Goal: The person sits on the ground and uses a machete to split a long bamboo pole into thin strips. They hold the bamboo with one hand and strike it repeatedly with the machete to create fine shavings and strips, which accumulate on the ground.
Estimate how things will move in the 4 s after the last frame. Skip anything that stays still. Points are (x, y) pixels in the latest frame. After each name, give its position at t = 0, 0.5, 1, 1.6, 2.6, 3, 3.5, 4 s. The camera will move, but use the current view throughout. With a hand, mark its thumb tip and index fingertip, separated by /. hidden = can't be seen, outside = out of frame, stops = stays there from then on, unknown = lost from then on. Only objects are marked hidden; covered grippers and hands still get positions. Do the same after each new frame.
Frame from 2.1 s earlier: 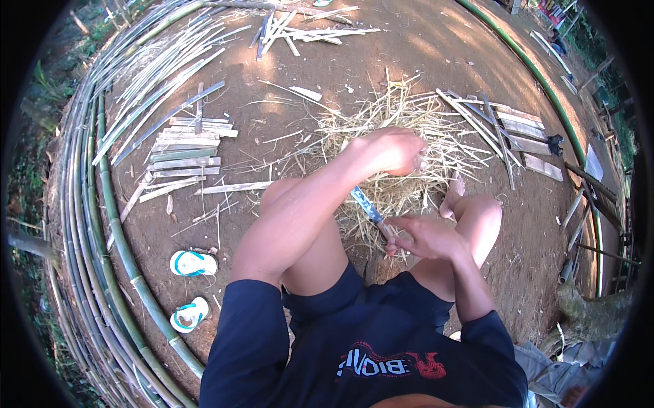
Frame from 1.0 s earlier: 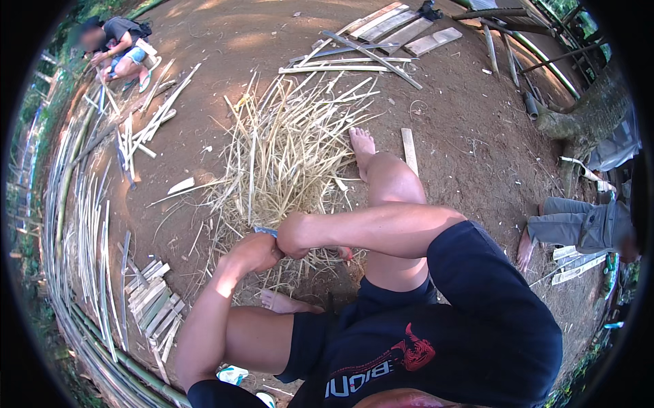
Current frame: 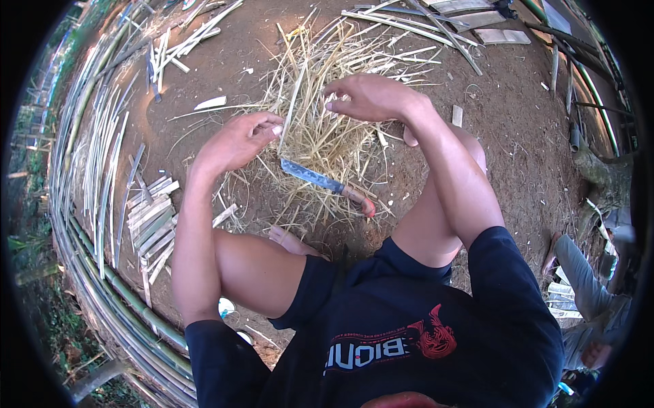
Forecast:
machete with wooden handle: (327, 184) (327, 184) (327, 184) (328, 180) (356, 149) (326, 134) (304, 146) (367, 86)
bunch of bamboo shavings: (325, 117) (325, 117) (325, 117) (325, 117) (314, 115) (290, 117) (297, 116) (303, 124)
left hand: (279, 130)/(279, 123) (257, 136)/(258, 124) (238, 138)/(242, 128) (222, 164)/(227, 149) (234, 169)/(234, 150) (227, 168)/(229, 149) (224, 162)/(227, 145) (261, 135)/(236, 118)
right hand: (327, 109)/(329, 94) (333, 108)/(331, 94) (352, 167)/(357, 163) (357, 209)/(363, 194) (363, 173)/(365, 170) (344, 169)/(345, 159) (330, 166)/(317, 146) (407, 102)/(395, 86)

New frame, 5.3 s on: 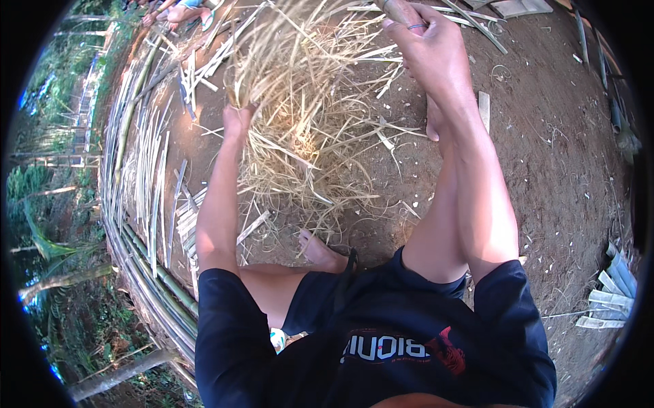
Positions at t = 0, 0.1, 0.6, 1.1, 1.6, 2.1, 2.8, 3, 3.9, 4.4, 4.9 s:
machete with wooden handle: (394, 8) (400, 4) outside outside (347, 125) (391, 82) (336, 118) (307, 138) (327, 81) (319, 158) (320, 147)
bunch of bamboo shavings: (296, 92) (277, 92) (261, 96) (303, 132) (303, 132) (303, 132) (309, 129) (289, 126) (287, 104) stops
left hand: (258, 103)/(250, 98) (231, 94)/(225, 90) (188, 73)/(181, 68) (241, 98)/(218, 89) (191, 170)/(187, 143) (244, 175)/(222, 161) (270, 155)/(276, 154) (271, 142)/(280, 139) (226, 168)/(217, 158) (229, 255)/(224, 224) (229, 251)/(221, 225)
right hand: (400, 10)/(400, 8) (399, 3)/(399, 10) outside/(394, 14) (378, 12)/(390, 8) (358, 118)/(377, 115) (404, 78)/(421, 90) (347, 131)/(345, 120) (324, 148)/(323, 134) (368, 86)/(357, 65) (331, 137)/(327, 132) (337, 129)/(331, 122)

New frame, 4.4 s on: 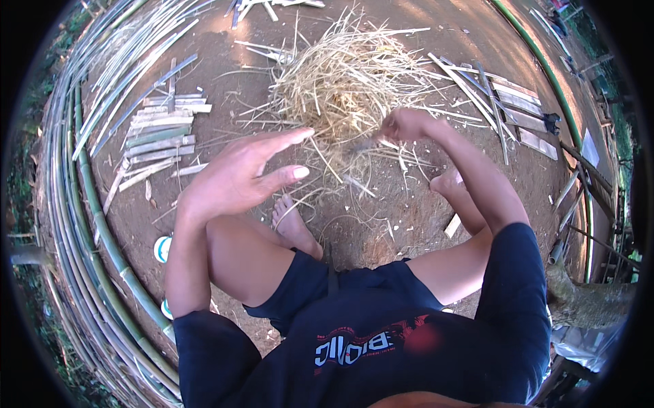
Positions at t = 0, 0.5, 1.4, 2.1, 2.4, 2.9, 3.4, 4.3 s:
machete with wooden handle: (366, 143) (384, 135) (378, 199) (399, 126) (401, 211) (395, 149) (396, 175) (395, 164)
left hand: (299, 171)/(304, 133) (271, 167)/(278, 132) (280, 159)/(285, 126) (291, 161)/(303, 124) (304, 153)/(315, 118) (306, 140)/(318, 114) unknown
right hand: (393, 135)/(387, 129) (414, 135)/(408, 126) (396, 195)/(399, 185) (417, 141)/(422, 130) (417, 201)/(414, 187) (412, 163)/(414, 151) (402, 174)/(405, 165) (399, 171)/(398, 155)

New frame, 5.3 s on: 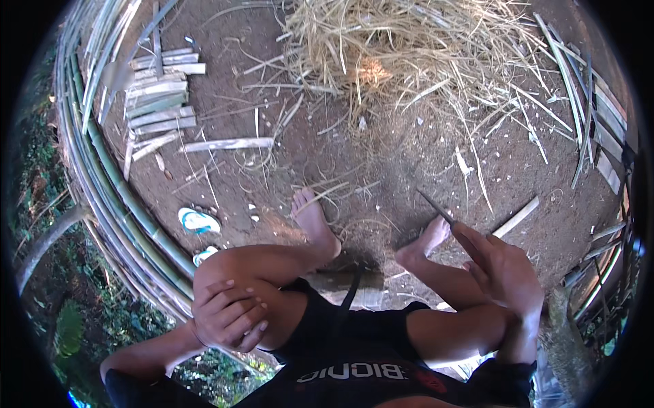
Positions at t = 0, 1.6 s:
machete with wooden handle: (450, 220) outside
left hand: (259, 321)/(258, 310) (162, 321)/(173, 325)
right hand: (478, 267)/(468, 227) outside

